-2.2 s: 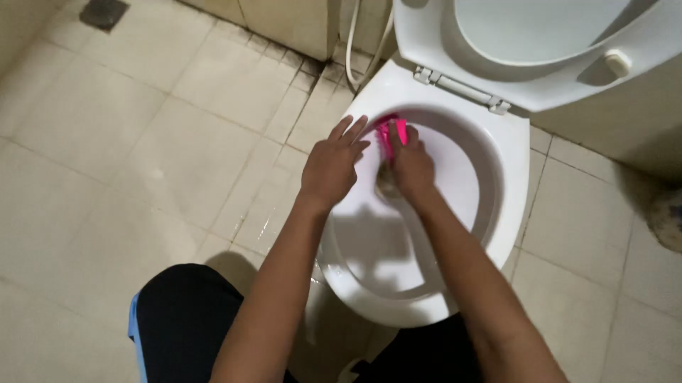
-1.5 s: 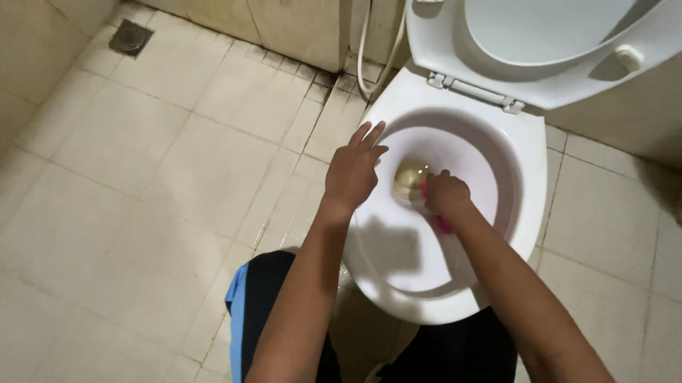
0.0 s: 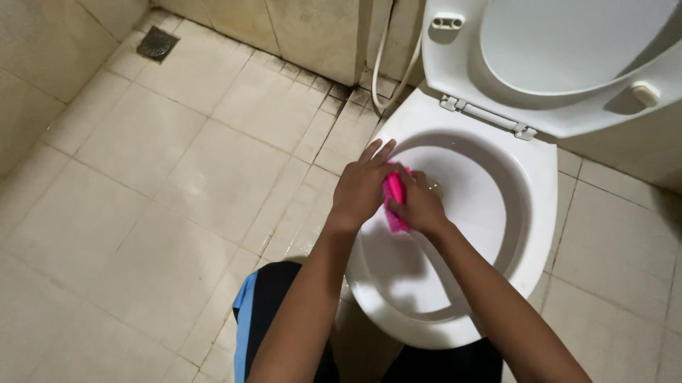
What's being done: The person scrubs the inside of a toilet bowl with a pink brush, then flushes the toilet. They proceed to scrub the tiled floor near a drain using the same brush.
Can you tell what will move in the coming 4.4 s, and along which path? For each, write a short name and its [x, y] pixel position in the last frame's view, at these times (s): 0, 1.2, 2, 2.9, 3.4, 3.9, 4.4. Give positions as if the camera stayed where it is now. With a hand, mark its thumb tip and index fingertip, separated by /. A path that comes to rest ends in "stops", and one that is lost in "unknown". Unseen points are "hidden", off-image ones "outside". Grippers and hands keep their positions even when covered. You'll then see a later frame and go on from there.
pink scrub brush: [396, 197] [415, 245] [394, 223] [394, 211] [395, 218] [428, 236] [429, 230]
left hand: [377, 181]/[396, 169] [377, 198]/[398, 178] [377, 195]/[398, 180] [382, 187]/[401, 175] [377, 190]/[399, 175] [376, 186]/[398, 174] [380, 181]/[398, 171]
right hand: [389, 201]/[400, 162] [410, 268]/[422, 220] [389, 233]/[398, 195] [389, 206]/[404, 180] [392, 211]/[402, 192] [419, 243]/[426, 209] [419, 237]/[425, 209]

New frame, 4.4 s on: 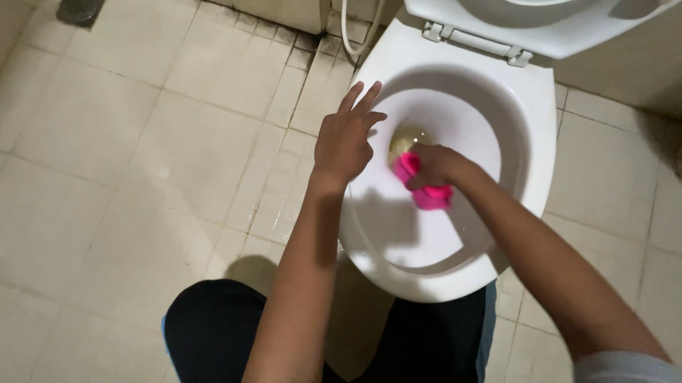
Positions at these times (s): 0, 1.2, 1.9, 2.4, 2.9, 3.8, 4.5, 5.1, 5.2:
pink scrub brush: [422, 182] [408, 168] [384, 190] [401, 119] [449, 158] [424, 196] [433, 201] [466, 149] [467, 138]
left hand: [364, 134]/[383, 119] [362, 136]/[382, 121] [362, 142]/[380, 125] [356, 145]/[379, 125] [355, 141]/[381, 122] [365, 138]/[383, 123] [360, 146]/[384, 128] stops
right hand: [412, 190]/[415, 160] [400, 172]/[403, 140] [378, 202]/[381, 150] [399, 148]/[398, 107] [452, 170]/[449, 144] [421, 207]/[422, 167] [430, 208]/[438, 167] [466, 170]/[460, 137] [466, 160]/[461, 125]

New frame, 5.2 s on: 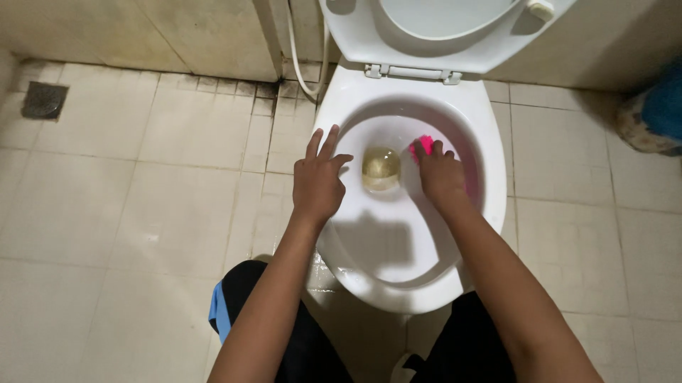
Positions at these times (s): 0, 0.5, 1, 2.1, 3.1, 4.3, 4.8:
pink scrub brush: [427, 152] [414, 211] [390, 213] [355, 193] [360, 198] [360, 165] [419, 154]
left hand: [328, 180]/[350, 161] [333, 182]/[350, 161] [333, 178]/[351, 161] [339, 183]/[350, 155] [339, 177]/[353, 157] [339, 169]/[336, 125] [331, 174]/[335, 127]
right hand: [431, 171]/[420, 141] [410, 221]/[411, 180] [393, 224]/[387, 190] [344, 200]/[348, 161] [349, 207]/[353, 163] [354, 176]/[365, 132] [418, 165]/[400, 146]

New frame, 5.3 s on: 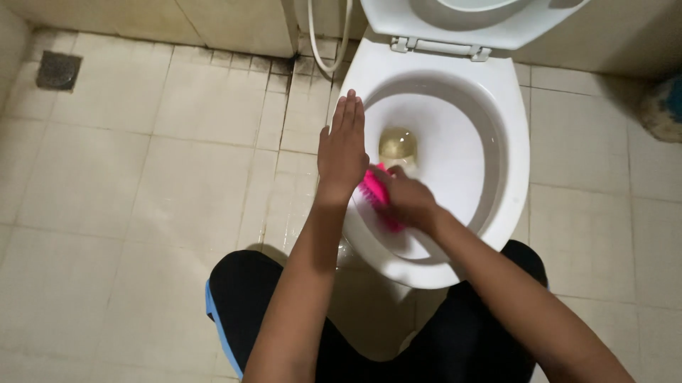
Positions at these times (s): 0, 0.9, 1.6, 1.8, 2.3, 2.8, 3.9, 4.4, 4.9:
pink scrub brush: [380, 197] [409, 204] [423, 116] [380, 140] [380, 195] [425, 216] outside hidden hidden
left hand: [352, 149]/[356, 100] [347, 148]/[356, 103] [345, 146]/[354, 103] [343, 148]/[354, 105] [348, 148]/[356, 101] [349, 154]/[359, 111] [670, 241]/[675, 17] unknown
right hand: [378, 210]/[372, 167] [413, 218]/[404, 180] [422, 141]/[421, 99] [378, 152]/[379, 110] [373, 197]/[368, 168] [420, 227]/[420, 187] outside unknown

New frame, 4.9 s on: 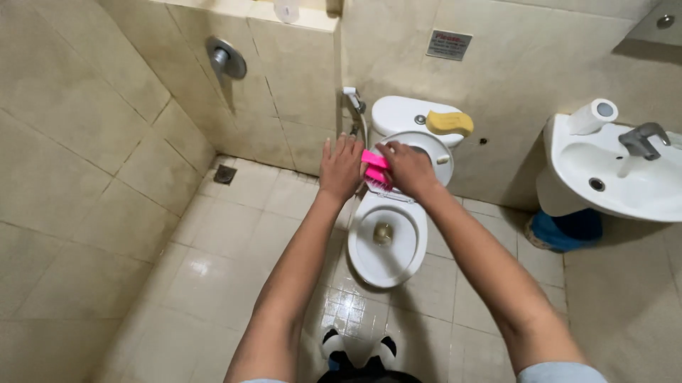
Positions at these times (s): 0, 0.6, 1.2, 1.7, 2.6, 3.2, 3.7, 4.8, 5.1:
pink scrub brush: [376, 169] [359, 150] [341, 146] [346, 127] [354, 149] [366, 156] [405, 105] [421, 92] [421, 92]
left hand: [366, 164]/[359, 143] [343, 138]/[345, 110] [323, 136]/[324, 112] [329, 121]/[327, 103] [344, 140]/[344, 123] [360, 144]/[356, 122] [419, 113]/[408, 96] [441, 118]/[429, 108] [441, 117]/[429, 108]
right hand: [384, 170]/[378, 146] [372, 145]/[362, 124] [351, 134]/[338, 117] [359, 110]/[340, 96] [372, 143]/[355, 132] [369, 146]/[366, 134] [417, 95]/[415, 91] [439, 112]/[432, 107] [438, 114]/[431, 109]

